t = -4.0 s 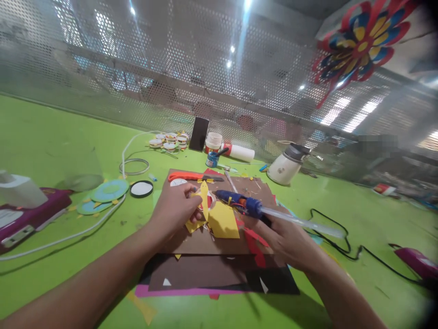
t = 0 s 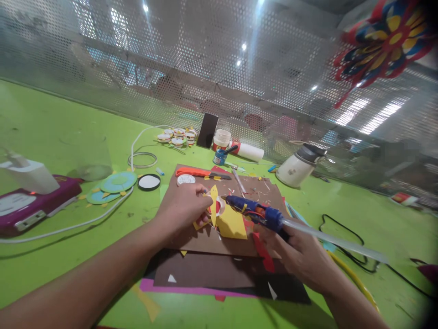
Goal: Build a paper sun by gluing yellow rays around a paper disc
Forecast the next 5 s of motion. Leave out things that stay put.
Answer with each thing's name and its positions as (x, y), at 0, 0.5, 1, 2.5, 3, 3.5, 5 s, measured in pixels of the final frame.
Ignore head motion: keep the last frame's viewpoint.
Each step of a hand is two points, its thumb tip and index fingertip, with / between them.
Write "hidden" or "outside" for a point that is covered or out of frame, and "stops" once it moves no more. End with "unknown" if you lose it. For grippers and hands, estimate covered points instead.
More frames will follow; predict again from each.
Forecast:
blue hot glue gun: (260, 213) (264, 213) (256, 212) hidden (265, 192) stops
paper sun disc with yellow rays: (214, 207) (213, 205) (213, 205) (216, 202) (224, 213) stops
left hand: (208, 205)/(213, 204) (207, 204)/(212, 203) (208, 204)/(211, 203) (212, 203)/(216, 196) (223, 213)/(224, 207) (225, 217)/(228, 216) (221, 213)/(222, 210)
right hand: (260, 227)/(261, 240) (260, 226)/(260, 238) (257, 224)/(257, 236) (249, 193)/(246, 194) (234, 210)/(230, 204) (228, 217)/(228, 217) (236, 209)/(241, 213)

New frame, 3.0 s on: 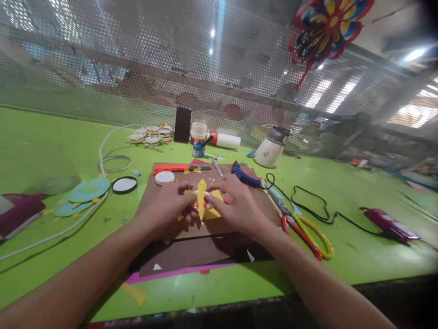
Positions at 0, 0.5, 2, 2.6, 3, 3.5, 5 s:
left hand: (200, 200)/(202, 195) (203, 203)/(206, 202) (199, 200)/(201, 198) (197, 201)/(196, 205) stops
right hand: (210, 195)/(206, 191) (206, 203)/(206, 203) (212, 194)/(218, 197) (214, 196)/(216, 200) (213, 196)/(215, 199) (213, 195)/(215, 200) (212, 197)/(213, 184)

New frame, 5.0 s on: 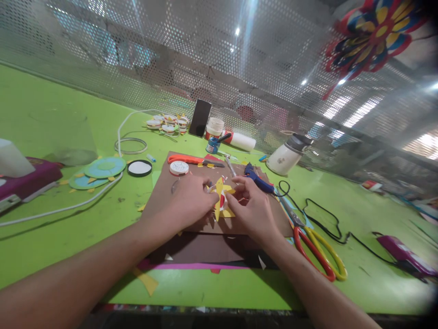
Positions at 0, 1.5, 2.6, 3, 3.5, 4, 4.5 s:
paper sun disc with yellow rays: (220, 199) (225, 197) (228, 194) (225, 194) (224, 192) (222, 194) (224, 199)
left hand: (214, 195)/(211, 199) (228, 192)/(224, 193) (229, 190)/(227, 185) (226, 190)/(223, 188) (226, 186)/(223, 181) (218, 194)/(219, 194) (218, 191)/(218, 188)
right hand: (229, 194)/(231, 181) (234, 183)/(233, 178) (254, 178)/(240, 172) (242, 194)/(235, 180) (235, 195)/(230, 184) (247, 184)/(244, 175) (237, 195)/(239, 170)

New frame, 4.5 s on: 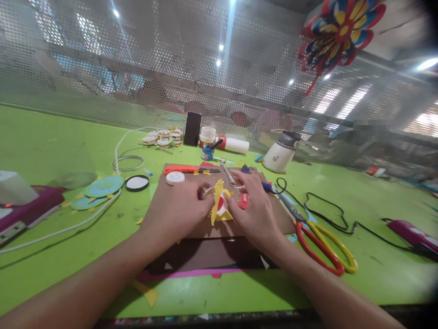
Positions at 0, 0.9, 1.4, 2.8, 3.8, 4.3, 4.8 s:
paper sun disc with yellow rays: (218, 202) (220, 204) hidden (225, 230) (218, 215) (216, 208) (208, 208)
right hand: (231, 196)/(229, 172) (230, 200)/(227, 174) (244, 180)/(245, 167) (219, 205)/(219, 210) (221, 209)/(213, 199) (258, 168)/(251, 173) (251, 182)/(252, 176)

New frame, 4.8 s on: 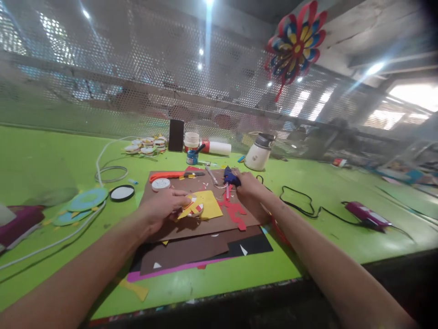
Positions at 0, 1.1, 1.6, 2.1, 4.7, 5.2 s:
blue hot glue gun: (233, 179) (236, 173) (238, 181) (239, 182) (229, 194) (228, 194)
right hand: (233, 182)/(234, 176) (240, 180)/(234, 187) (241, 185)/(240, 198) (240, 189)/(240, 199) (231, 203)/(239, 214) (231, 204)/(236, 213)

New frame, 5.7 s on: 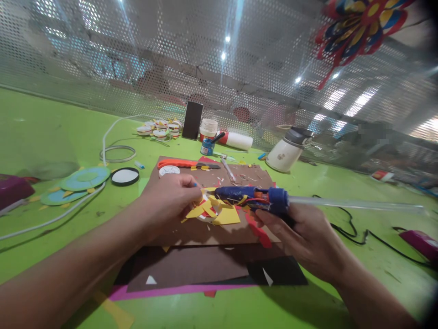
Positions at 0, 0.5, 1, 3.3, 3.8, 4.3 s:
blue hot glue gun: (256, 198) (256, 199) (256, 198) (247, 171) (257, 179) (257, 179)
paper sun disc with yellow rays: (205, 208) (205, 209) (206, 208) (201, 203) (207, 204) (213, 205)
left hand: (204, 197)/(201, 203) (203, 198)/(200, 204) (206, 197)/(203, 202) (206, 189)/(202, 188) unknown
right hand: (261, 213)/(266, 226) (262, 214)/(269, 228) (263, 215)/(271, 230) (247, 172)/(247, 166) (242, 182)/(238, 185) (215, 209)/(218, 215)

